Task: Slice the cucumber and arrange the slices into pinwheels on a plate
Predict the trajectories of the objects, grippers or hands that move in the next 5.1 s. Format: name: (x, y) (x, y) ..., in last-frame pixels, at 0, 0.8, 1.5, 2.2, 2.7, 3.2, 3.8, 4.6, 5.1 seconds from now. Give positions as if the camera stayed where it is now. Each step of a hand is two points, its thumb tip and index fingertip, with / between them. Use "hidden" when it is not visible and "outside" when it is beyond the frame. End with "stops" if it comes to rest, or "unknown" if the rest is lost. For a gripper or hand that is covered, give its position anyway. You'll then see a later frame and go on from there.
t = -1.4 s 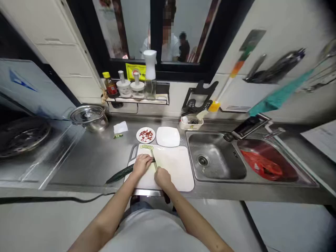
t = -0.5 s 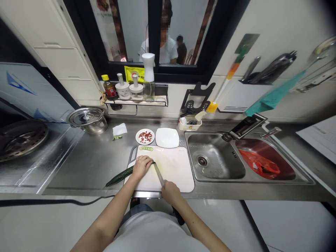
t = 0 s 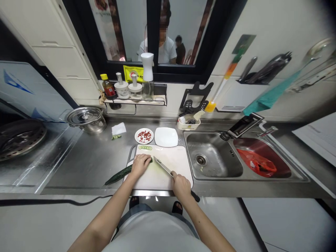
kitchen knife with black handle: (172, 175) (175, 175) (178, 175) (177, 174) (174, 174) (167, 172) (165, 171) (159, 170) (158, 169)
thin round cucumber slice: hidden (158, 163) (152, 148) stops
left hand: (150, 158)/(151, 157) (157, 161)/(157, 161) (150, 148)/(150, 149) (149, 149)/(150, 149) (145, 155)/(146, 154) (147, 159)/(147, 158) (149, 158)/(150, 158) stops
right hand: (174, 177)/(172, 175) (178, 179)/(175, 169) (182, 181)/(180, 171) (180, 178)/(179, 171) (176, 179)/(176, 171) (168, 172)/(166, 174) (166, 169)/(163, 172) (159, 169)/(158, 170) (158, 169)/(157, 169)

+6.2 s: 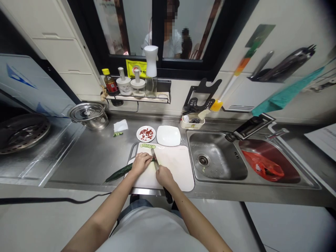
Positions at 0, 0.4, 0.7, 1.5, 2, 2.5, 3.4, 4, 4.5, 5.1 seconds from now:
kitchen knife with black handle: (159, 170) (159, 173) (158, 169) (158, 170) (157, 170) (159, 179) (157, 170) (159, 178) (157, 172) (159, 176)
right hand: (160, 170)/(158, 171) (161, 172)/(159, 172) (159, 169)/(158, 169) (158, 170)/(157, 171) (158, 170)/(157, 170) (162, 181)/(160, 180) (158, 170)/(157, 169) (162, 179)/(160, 178) (159, 172)/(158, 172) (162, 178)/(160, 177)

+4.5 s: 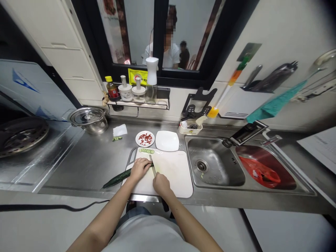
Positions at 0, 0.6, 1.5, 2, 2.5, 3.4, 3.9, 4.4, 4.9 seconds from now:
kitchen knife with black handle: (156, 177) (158, 182) (171, 175) (171, 174) (173, 176) (175, 176) (175, 176) (179, 176) (178, 174)
thin round cucumber slice: hidden hidden (161, 165) (159, 164) (160, 163) (155, 152) stops
left hand: (150, 164)/(152, 164) (151, 164)/(152, 164) (147, 158)/(148, 156) (160, 164)/(159, 163) (159, 162)/(159, 162) (152, 151)/(153, 151) (152, 151)/(153, 152) unknown
right hand: (157, 178)/(156, 177) (160, 184)/(158, 183) (176, 180)/(173, 171) (174, 178)/(172, 169) (176, 180)/(174, 170) (179, 183)/(178, 173) (179, 182)/(177, 173) (180, 177)/(178, 178) (179, 176)/(178, 177)

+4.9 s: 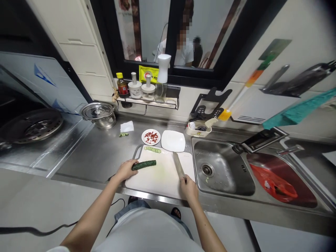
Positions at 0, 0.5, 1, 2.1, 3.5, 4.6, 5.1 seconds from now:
kitchen knife with black handle: (182, 176) (182, 176) (182, 176) (181, 176) (181, 176) (173, 183) (172, 182)
long dark green cucumber: (131, 168) (125, 160) (120, 156) (121, 161) stops
thin round cucumber slice: (159, 150) (159, 150) (159, 150) (159, 150) (158, 154) (153, 166) (153, 166)
left hand: (136, 171)/(139, 164) (131, 161)/(130, 155) (126, 157)/(123, 152) (151, 156)/(151, 152) (158, 154)/(157, 154) (150, 164)/(149, 162) (150, 164)/(149, 163)
right hand: (183, 178)/(182, 179) (183, 178)/(182, 180) (183, 178)/(182, 180) (183, 178)/(182, 179) (183, 177)/(181, 178) (175, 185)/(175, 186) (176, 186)/(174, 184)

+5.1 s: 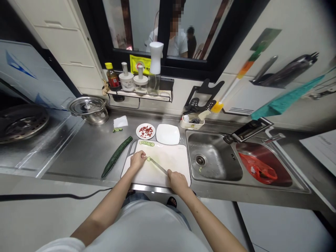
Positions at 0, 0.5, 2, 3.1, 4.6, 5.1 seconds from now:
kitchen knife with black handle: (167, 173) (167, 172) (165, 167) (174, 170) stops
left hand: (146, 157)/(145, 156) (146, 157)/(145, 155) (146, 157)/(145, 155) (147, 156)/(146, 157) (153, 144)/(153, 143) (150, 147)/(151, 146)
right hand: (172, 176)/(169, 175) (172, 174)/(168, 173) (169, 168)/(167, 168) (175, 171)/(174, 172) stops

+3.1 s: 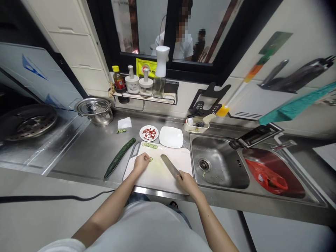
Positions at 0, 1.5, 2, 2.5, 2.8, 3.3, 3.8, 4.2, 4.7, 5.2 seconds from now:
kitchen knife with black handle: (177, 174) (179, 174) (179, 174) (172, 177) (170, 177) (169, 176) (168, 174) (168, 173) stops
thin round cucumber slice: (155, 147) (156, 147) (155, 150) (153, 158) stops
thin round cucumber slice: (151, 159) hidden hidden (143, 150) (143, 150) (143, 150) hidden hidden hidden hidden
left hand: (150, 158)/(148, 159) (156, 147)/(156, 146) (153, 150)/(154, 148) (150, 157)/(152, 156) (149, 157)/(151, 155) stops
right hand: (178, 176)/(177, 177) (180, 176)/(179, 177) (180, 176)/(179, 177) (174, 178)/(173, 180) (173, 178)/(172, 180) (172, 178)/(170, 178) (172, 176)/(169, 176) stops

